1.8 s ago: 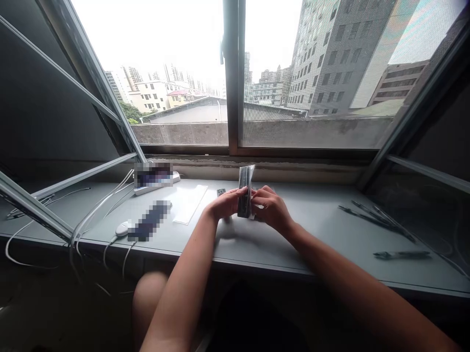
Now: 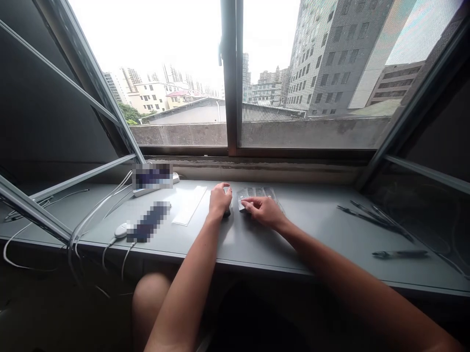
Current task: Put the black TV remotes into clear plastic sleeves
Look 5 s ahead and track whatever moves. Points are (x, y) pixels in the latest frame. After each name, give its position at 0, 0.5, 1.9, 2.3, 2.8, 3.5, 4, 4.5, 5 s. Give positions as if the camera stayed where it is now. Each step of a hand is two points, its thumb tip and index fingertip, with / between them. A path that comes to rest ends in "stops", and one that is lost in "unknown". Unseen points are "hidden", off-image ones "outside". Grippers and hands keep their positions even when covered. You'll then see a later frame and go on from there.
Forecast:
clear plastic sleeve: (189, 205) (189, 205) (233, 178) (227, 178) (237, 191) (237, 184) (237, 187) (227, 187) (226, 188)
left hand: (232, 189)/(232, 186) (231, 193)/(231, 191) (235, 180)/(231, 171) (225, 178)/(221, 166) (241, 186)/(246, 183) (234, 180)/(236, 179) (240, 185)/(245, 182) (225, 176)/(234, 175) (214, 177)/(223, 174)
right hand: (243, 204)/(242, 203) (238, 217)/(237, 208) (244, 202)/(250, 180) (247, 198)/(244, 196) (254, 196)/(244, 189) (253, 197)/(245, 186) (248, 203)/(239, 192) (244, 209)/(238, 188) (243, 213)/(237, 190)

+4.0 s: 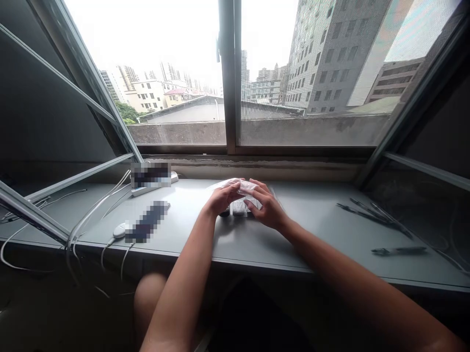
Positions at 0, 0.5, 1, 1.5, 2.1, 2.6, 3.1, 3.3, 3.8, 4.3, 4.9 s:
clear plastic sleeve: (236, 186) (226, 185) (225, 187) (225, 191) (223, 187) (222, 189) (221, 188) (220, 186) (219, 186) (215, 184) (215, 184)
left hand: (240, 183)/(244, 180) (224, 175)/(233, 174) (213, 176)/(222, 172) (203, 181)/(212, 176) (202, 179)/(209, 177) (204, 176)/(204, 178) (212, 176)/(210, 178) (215, 175)/(215, 175) (219, 176)/(219, 177) (205, 176)/(204, 176) (205, 176)/(203, 177)
right hand: (247, 202)/(238, 191) (244, 208)/(238, 187) (242, 211)/(236, 189) (242, 213)/(235, 193) (246, 206)/(238, 194) (245, 207)/(238, 190) (243, 207)/(238, 187) (243, 207)/(239, 186) (241, 209)/(237, 187) (235, 218)/(226, 208) (228, 229)/(218, 225)

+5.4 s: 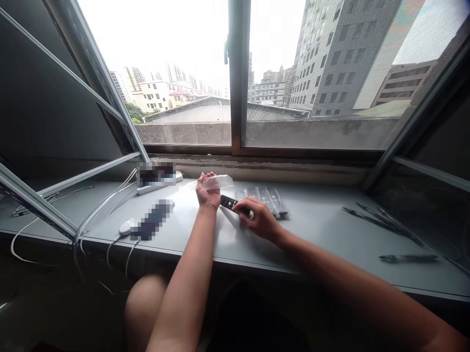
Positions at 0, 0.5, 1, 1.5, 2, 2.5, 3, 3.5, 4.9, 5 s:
black TV remote: (235, 205) (243, 196) (257, 194) (256, 195) (258, 197) (259, 193) (258, 194) (259, 196) (255, 201) (253, 202)
right hand: (240, 212)/(234, 212) (256, 196)/(257, 190) (257, 192)/(251, 192) (257, 191)/(255, 192) (257, 190)/(251, 191) (260, 187)/(252, 190) (260, 190)/(250, 192) (262, 189)/(250, 190) (250, 205)/(248, 197) (249, 206)/(246, 201)

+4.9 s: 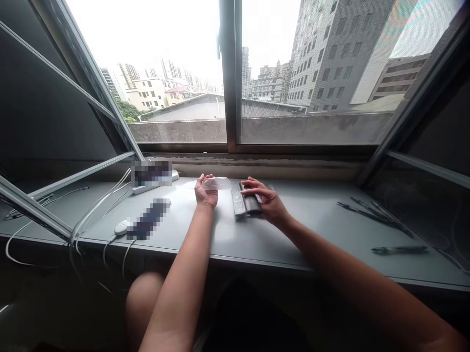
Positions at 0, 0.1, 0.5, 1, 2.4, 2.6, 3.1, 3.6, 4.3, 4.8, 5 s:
black TV remote: (249, 198) (247, 199) (251, 200) (246, 201) (246, 201) (244, 205) (243, 202) (236, 194) (234, 188) (232, 188) (226, 192)
clear plastic sleeve: (214, 184) (214, 184) (215, 184) (214, 184) (213, 179) (216, 179) (221, 176) (212, 174) (219, 169) (221, 170) (215, 180)
left hand: (204, 175)/(203, 177) (204, 175)/(203, 178) (204, 175)/(203, 177) (205, 174)/(205, 177) (221, 175)/(220, 169) (223, 176)/(222, 170) (233, 178)/(234, 172) (227, 175)/(225, 168) (237, 178)/(235, 171) (225, 172)/(228, 169) (213, 170)/(216, 167)
right hand: (245, 202)/(243, 195) (243, 204)/(241, 198) (250, 191)/(247, 195) (244, 200)/(240, 192) (244, 198)/(243, 185) (241, 204)/(238, 193) (241, 201)/(241, 187) (241, 201)/(240, 199) (240, 199)/(241, 204) (238, 201)/(240, 204) (235, 207)/(237, 210)

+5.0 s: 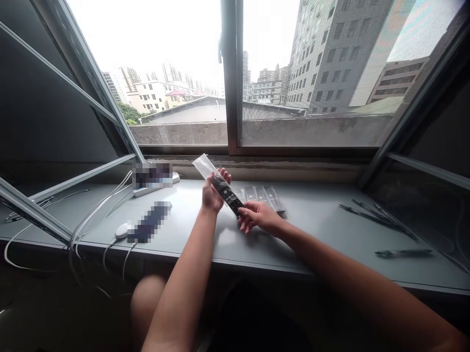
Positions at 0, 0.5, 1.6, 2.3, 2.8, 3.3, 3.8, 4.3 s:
black TV remote: (228, 195) (231, 192) (224, 196) (216, 190) (213, 187) (210, 187) (225, 185) (233, 187)
clear plastic sleeve: (217, 182) (223, 180) (218, 191) (213, 189) (213, 187) (213, 189) (229, 193) (235, 193)
left hand: (214, 173)/(218, 169) (230, 176)/(232, 171) (210, 173)/(211, 170) (206, 178)/(204, 178) (212, 176)/(211, 178) (210, 177)/(208, 177) (228, 177)/(229, 171) (240, 181)/(240, 177)
right hand: (237, 209)/(239, 212) (238, 204)/(240, 208) (236, 210)/(240, 210) (238, 212)/(236, 190) (235, 221)/(229, 194) (237, 215)/(230, 200) (245, 196)/(244, 192) (235, 210)/(236, 220)

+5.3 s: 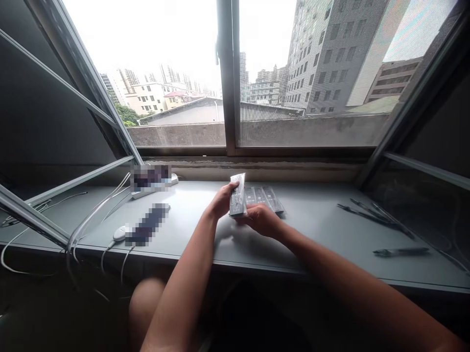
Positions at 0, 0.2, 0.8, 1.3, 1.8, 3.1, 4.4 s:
black TV remote: (237, 196) (241, 199) (246, 190) (248, 192) (228, 186) (232, 202) hidden
clear plastic sleeve: (237, 196) (241, 199) (246, 190) (248, 192) (228, 185) (232, 202) hidden
left hand: (239, 182)/(242, 188) (244, 185)/(248, 193) (246, 190)/(254, 191) (248, 192)/(254, 192) (233, 185)/(233, 180) (236, 196)/(237, 192) (246, 199)/(245, 192)
right hand: (236, 220)/(235, 225) (243, 216)/(239, 225) (250, 204)/(250, 210) (253, 196)/(250, 198) (252, 197)/(249, 195) (240, 222)/(237, 204) (248, 205)/(252, 195)

